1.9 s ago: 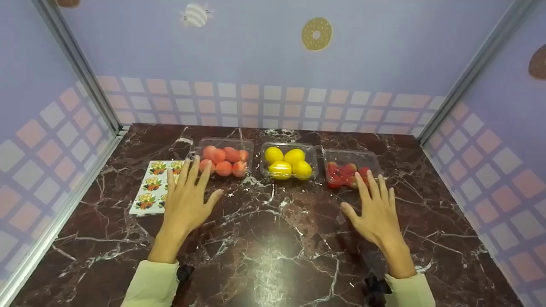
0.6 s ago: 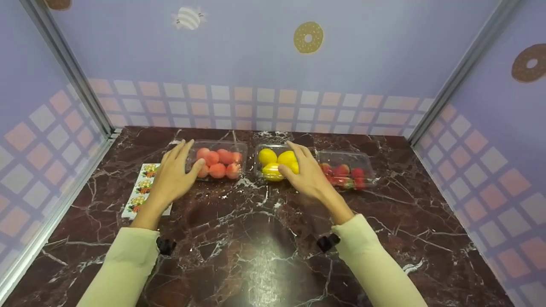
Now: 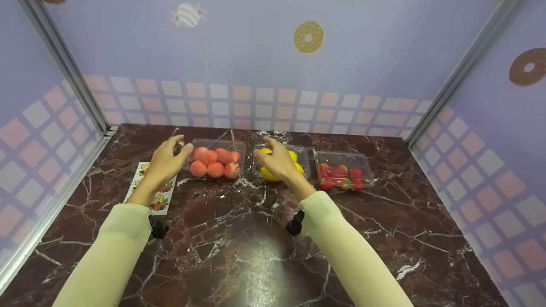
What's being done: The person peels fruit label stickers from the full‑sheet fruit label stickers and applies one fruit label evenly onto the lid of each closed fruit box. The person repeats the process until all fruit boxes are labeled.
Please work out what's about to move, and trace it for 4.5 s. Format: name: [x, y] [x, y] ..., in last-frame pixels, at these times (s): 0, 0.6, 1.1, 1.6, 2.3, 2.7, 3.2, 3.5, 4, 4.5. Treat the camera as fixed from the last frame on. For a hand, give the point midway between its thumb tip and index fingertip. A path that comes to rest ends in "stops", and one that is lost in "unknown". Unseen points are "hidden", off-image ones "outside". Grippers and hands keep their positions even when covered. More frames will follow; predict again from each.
clear plastic box of peaches: [215, 160] [215, 160] [215, 160] [214, 161] [211, 169] [212, 172] [212, 177] [213, 181] [215, 188] [217, 194]
left hand: [184, 136] [184, 142] [185, 145] [187, 149] [185, 158] [185, 162] [185, 168] [185, 173] [186, 180] [187, 187]
right hand: [257, 140] [237, 147] [230, 156] [232, 163] [232, 169] [234, 169] [236, 173] [237, 178] [238, 183] [240, 187]

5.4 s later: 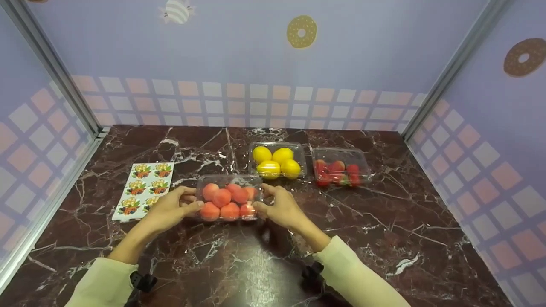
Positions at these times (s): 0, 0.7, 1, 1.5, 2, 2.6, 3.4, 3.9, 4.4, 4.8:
clear plastic box of peaches: [229, 199] [251, 199] [263, 198] [274, 199] [279, 199] stops
left hand: [199, 194] [222, 191] [233, 190] [247, 190] [252, 190] [240, 183] [194, 157] [165, 154] [145, 156] [133, 161]
right hand: [255, 190] [279, 192] [289, 193] [300, 193] [305, 193] [310, 188] [305, 177] [297, 180] [288, 184] [284, 189]

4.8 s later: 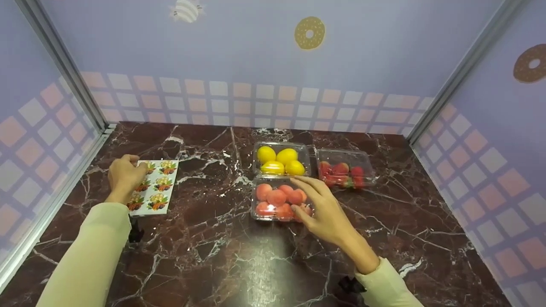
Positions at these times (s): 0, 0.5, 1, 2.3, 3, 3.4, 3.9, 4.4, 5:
white sheet of fruit label stickers: [151, 187] [152, 186] [152, 186] [166, 177] [194, 163] [223, 164] [252, 174] [273, 184] [283, 194]
single fruit label sticker: [148, 168] [148, 168] [148, 168] [159, 155] [190, 137] [218, 135] [247, 146] [269, 156] [280, 166]
left hand: [138, 157] [138, 172] [139, 169] [148, 151] [177, 132] [203, 132] [234, 143] [256, 153] [267, 161]
right hand: [288, 189] [279, 193] [278, 188] [279, 183] [281, 175] [285, 164] [287, 155] [290, 153] [293, 157]

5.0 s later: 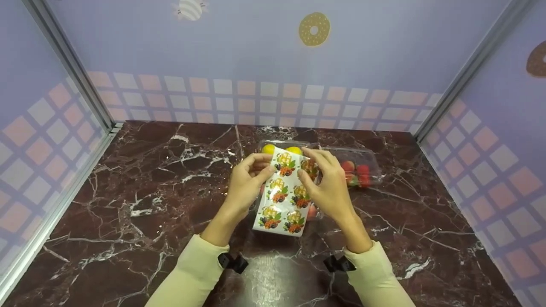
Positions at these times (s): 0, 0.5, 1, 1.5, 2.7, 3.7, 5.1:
single fruit label sticker: [284, 165] [289, 169] [291, 172] [292, 173] stops
left hand: [271, 160] [275, 165] [278, 167] [280, 169] stops
right hand: [298, 156] [294, 161] [293, 163] [293, 163] [293, 164] stops

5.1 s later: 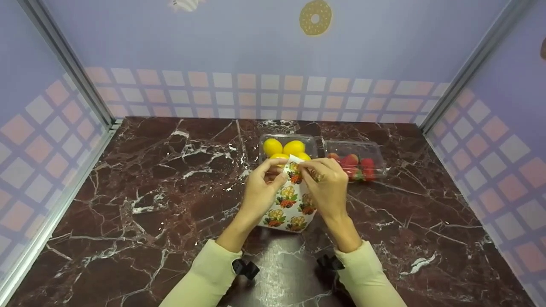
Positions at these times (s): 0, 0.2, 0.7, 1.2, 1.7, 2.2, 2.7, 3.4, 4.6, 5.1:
right hand: [298, 162] [297, 163] [297, 163] [300, 162] [298, 163] [294, 166] [293, 168] [289, 173] [292, 174] [294, 173]

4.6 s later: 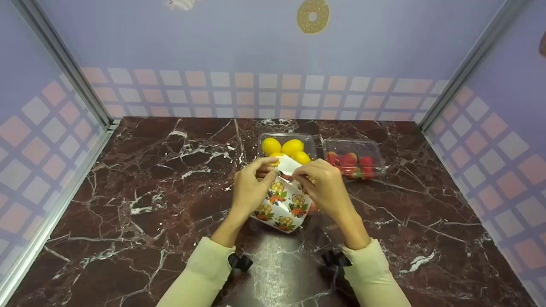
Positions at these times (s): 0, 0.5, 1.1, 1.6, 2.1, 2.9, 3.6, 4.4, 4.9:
white sheet of fruit label stickers: [283, 195] [283, 195] [282, 196] [281, 196] [281, 194] [272, 186] [223, 173] [191, 188] [180, 185]
single fruit label sticker: [288, 177] [290, 178] [289, 180] [288, 181] [288, 182] [301, 177] [313, 172] [322, 173] [322, 174]
left hand: [274, 163] [274, 164] [274, 166] [274, 166] [271, 162] [255, 156] [201, 149] [170, 160] [160, 158]
right hand: [291, 173] [293, 172] [293, 176] [294, 176] [295, 175] [305, 168] [321, 167] [329, 167] [329, 168]

